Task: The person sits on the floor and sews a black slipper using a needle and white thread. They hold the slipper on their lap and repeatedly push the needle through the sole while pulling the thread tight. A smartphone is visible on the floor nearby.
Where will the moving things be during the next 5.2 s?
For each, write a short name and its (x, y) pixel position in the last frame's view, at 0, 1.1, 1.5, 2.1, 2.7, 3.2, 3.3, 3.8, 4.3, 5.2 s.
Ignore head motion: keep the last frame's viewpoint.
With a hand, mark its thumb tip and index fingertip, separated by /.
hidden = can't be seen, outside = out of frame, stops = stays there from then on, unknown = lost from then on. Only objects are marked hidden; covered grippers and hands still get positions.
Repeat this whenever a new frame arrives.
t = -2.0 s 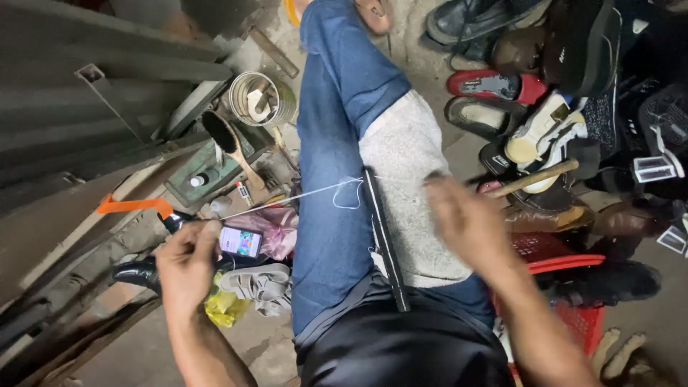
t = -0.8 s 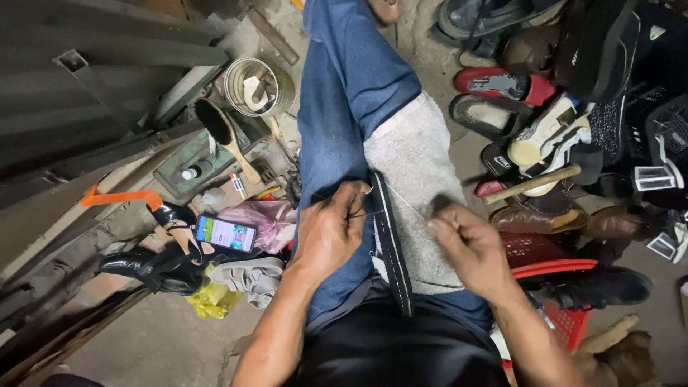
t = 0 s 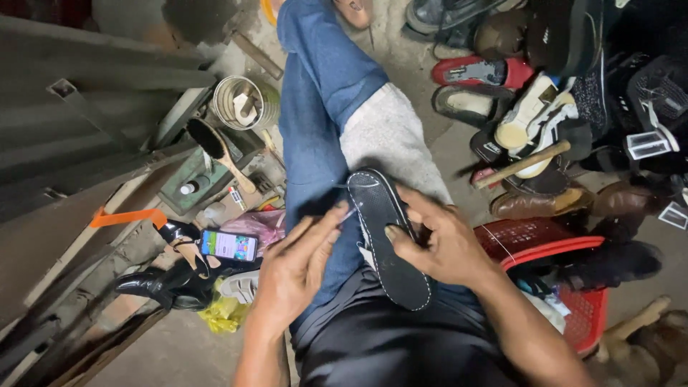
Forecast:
black slipper with white stitching: (387, 239) (385, 234) (372, 227) (366, 233) (369, 239) (368, 240) (367, 238) (369, 231) (369, 234) (377, 240)
sewing needle (awl): (347, 214) (360, 193) (346, 182) (341, 182) (345, 186) (343, 191) (337, 193) (304, 207) (336, 197) (323, 205)
white thread: (362, 186) (326, 182) (326, 181) (369, 167) (363, 175) (363, 188) (358, 185) (327, 188) (334, 189) (351, 187)
left hand: (338, 240)/(340, 208) (335, 214)/(355, 205) (318, 197)/(340, 195) (323, 192)/(338, 197) (332, 197)/(339, 198) (346, 198)/(336, 199) (345, 199)/(324, 205) (316, 212)/(305, 224) (337, 215)/(335, 220) (335, 203)/(338, 196)
right hand: (391, 234)/(390, 188) (373, 223)/(386, 189) (354, 215)/(368, 186) (402, 170)/(411, 150) (374, 188)/(366, 181) (374, 204)/(352, 173) (371, 202)/(351, 168) (398, 224)/(378, 228) (353, 230)/(364, 183) (367, 224)/(374, 195)

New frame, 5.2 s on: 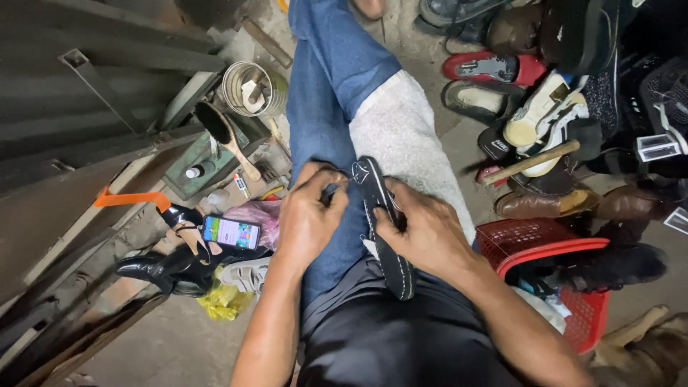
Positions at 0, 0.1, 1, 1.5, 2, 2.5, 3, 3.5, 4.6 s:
sewing needle (awl): (331, 190) (340, 185) (217, 222) (359, 190) (358, 200) (347, 179) (375, 193) (365, 187) (352, 173)
white thread: (360, 173) (362, 172) (322, 184) (353, 175) (386, 181) (357, 176) (356, 180) (332, 175) (367, 165)
left hand: (344, 189)/(347, 182) (349, 186)/(351, 178) (223, 222)/(223, 229) (346, 186)/(347, 178) (351, 185)/(357, 181) (332, 201)/(343, 186) (346, 231)/(362, 200) (333, 227)/(353, 195) (337, 187)/(349, 181)
right hand: (376, 210)/(383, 183) (379, 210)/(387, 182) (464, 170)/(468, 168) (379, 183)/(377, 180) (404, 186)/(406, 204) (371, 210)/(380, 174) (397, 228)/(394, 181) (387, 221)/(391, 177) (381, 171)/(378, 163)

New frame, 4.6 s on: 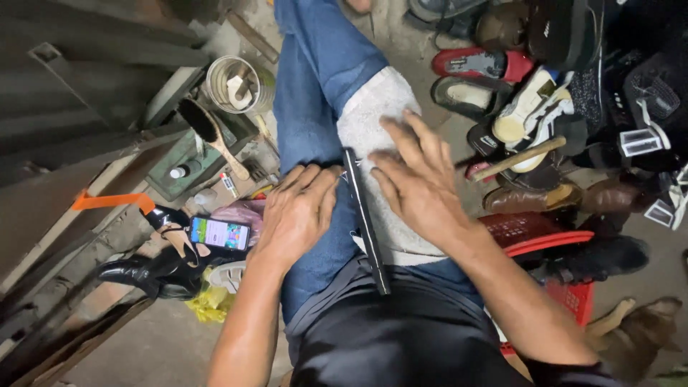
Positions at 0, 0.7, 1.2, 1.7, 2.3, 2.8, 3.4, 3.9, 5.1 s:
black slipper with white stitching: (367, 221) (368, 226) (370, 222) (370, 222) (377, 223) (376, 227) (372, 226) (372, 226) (387, 224)
sewing needle (awl): (346, 170) (347, 176) (310, 197) (302, 197) (369, 226) (363, 184) (220, 227) (350, 192) (365, 195)
white thread: (362, 161) (369, 174) (331, 182) (330, 179) (351, 189) (360, 175) (319, 186) (347, 178) (357, 177)
left hand: (331, 184)/(344, 178) (340, 183)/(343, 185) (343, 203)/(306, 211) (311, 200)/(306, 215) (362, 217)/(356, 232) (352, 186)/(352, 183) (212, 240)/(215, 247) (336, 198)/(345, 182) (342, 232)/(353, 204)
right hand: (377, 168)/(374, 159) (377, 186)/(364, 166) (386, 187)/(375, 144) (413, 230)/(410, 231) (369, 223)/(377, 176) (373, 220)/(386, 204) (479, 162)/(495, 156) (375, 193)/(378, 192) (399, 220)/(396, 193)

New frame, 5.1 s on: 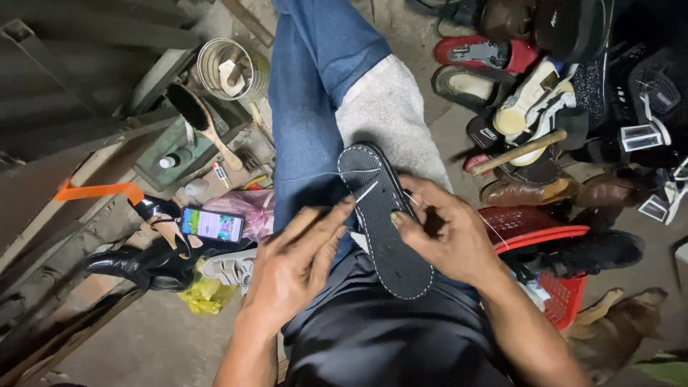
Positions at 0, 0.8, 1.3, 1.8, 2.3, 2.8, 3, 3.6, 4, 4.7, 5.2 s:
black slipper with white stitching: (385, 221) (386, 225) (374, 216) (367, 226) (362, 229) (366, 227) (366, 225) (362, 217) (362, 217) (367, 217) (351, 213)
sewing needle (awl): (364, 193) (369, 192) (350, 179) (353, 175) (345, 176) (348, 176) (348, 178) (290, 203) (300, 200) (332, 212) (358, 183)
white thread: (355, 172) (335, 172) (332, 165) (344, 161) (362, 169) (368, 172) (368, 173) (323, 178) (323, 167) (341, 186) (388, 170)
left hand: (340, 232)/(352, 204) (331, 234)/(357, 196) (311, 206)/(340, 196) (316, 192)/(349, 182) (332, 187)/(342, 187) (341, 181)/(342, 185) (343, 183)/(341, 189) (311, 214)/(278, 219) (312, 202)/(314, 210) (326, 210)/(322, 228) (341, 179)/(345, 176)
right hand: (398, 218)/(395, 189) (394, 225)/(399, 188) (365, 208)/(370, 181) (360, 201)/(361, 180) (376, 191)/(370, 190) (372, 181)/(365, 170) (376, 188)/(361, 155) (376, 185)/(379, 190) (381, 208)/(390, 222) (365, 216)/(380, 204) (443, 177)/(459, 174)

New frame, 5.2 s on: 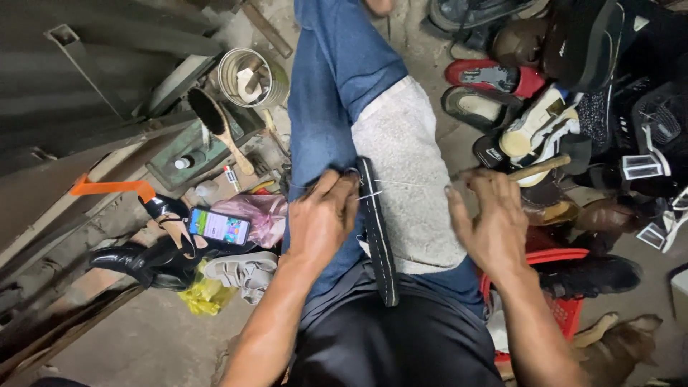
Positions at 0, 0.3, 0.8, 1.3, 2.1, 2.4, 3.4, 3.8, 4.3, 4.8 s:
black slipper with white stitching: (377, 231) (377, 231) (377, 231) (377, 231) (378, 220) (382, 241) (386, 237) (386, 248) (384, 286) (400, 301)
sewing needle (awl): (369, 196) (313, 235) (288, 233) (267, 216) hidden hidden (376, 211) (389, 219) (388, 261) (403, 273)
white thread: (398, 184) (351, 190) (321, 206) (336, 185) (373, 183) (355, 194) (395, 211) (364, 204) (378, 248) (378, 248)
left hand: (353, 191)/(356, 188) (305, 249)/(315, 239) (289, 241)/(292, 236) (273, 220)/(270, 186) (354, 199)/(362, 195) (357, 200)/(361, 205) (362, 207)/(355, 222) (372, 225)/(369, 221) (371, 260)/(361, 263) (393, 270)/(382, 268)
right hand: (450, 194)/(466, 192) (378, 195)/(381, 185) (490, 192)/(488, 201) (448, 218)/(443, 220) (362, 256)/(385, 181) (364, 241)/(376, 182) (423, 245)/(450, 270) (390, 289)/(397, 259) (394, 321)/(398, 299) (411, 340)/(414, 284)

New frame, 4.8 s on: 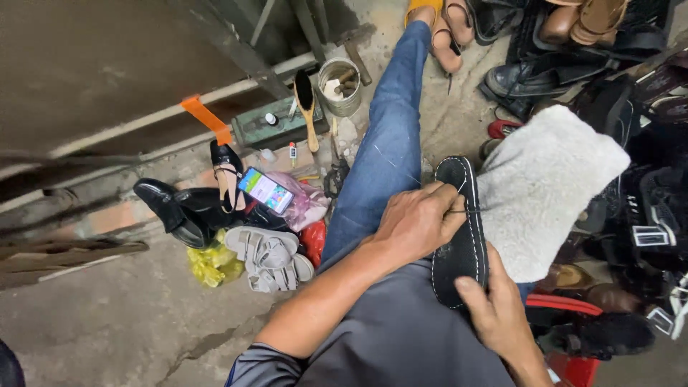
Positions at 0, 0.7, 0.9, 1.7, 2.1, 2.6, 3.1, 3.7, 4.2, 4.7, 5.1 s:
black slipper with white stitching: (460, 233) (494, 221) (489, 208) (457, 173) (457, 173) (455, 173) (460, 176) (469, 179) (474, 181) (474, 176) (489, 177)
sewing needle (awl): (466, 212) (518, 237) (482, 219) hidden hidden hidden hidden hidden (476, 184) (435, 142) (487, 144)
white thread: (463, 184) (502, 197) (492, 192) (457, 184) (457, 184) (457, 184) (457, 184) (457, 184) (457, 184) (420, 205) (438, 212)
left hand: (458, 205)/(445, 208) (505, 232)/(486, 229) (468, 213)/(458, 212) (270, 221)/(258, 201) (277, 224)/(260, 198) (277, 225)/(255, 202) (278, 233)/(256, 212) (414, 164)/(406, 127) (460, 186)/(453, 167) (414, 166)/(424, 143) (455, 169)/(477, 147)
right hand: (462, 276)/(466, 238) (491, 258)/(495, 232) (493, 245)/(498, 225) (459, 211)/(475, 197) (460, 211)/(474, 198) (457, 211)/(471, 199) (467, 211)/(474, 201) (482, 204)/(493, 200) (470, 210)/(485, 211) (474, 188)/(471, 172) (498, 199)/(494, 180)

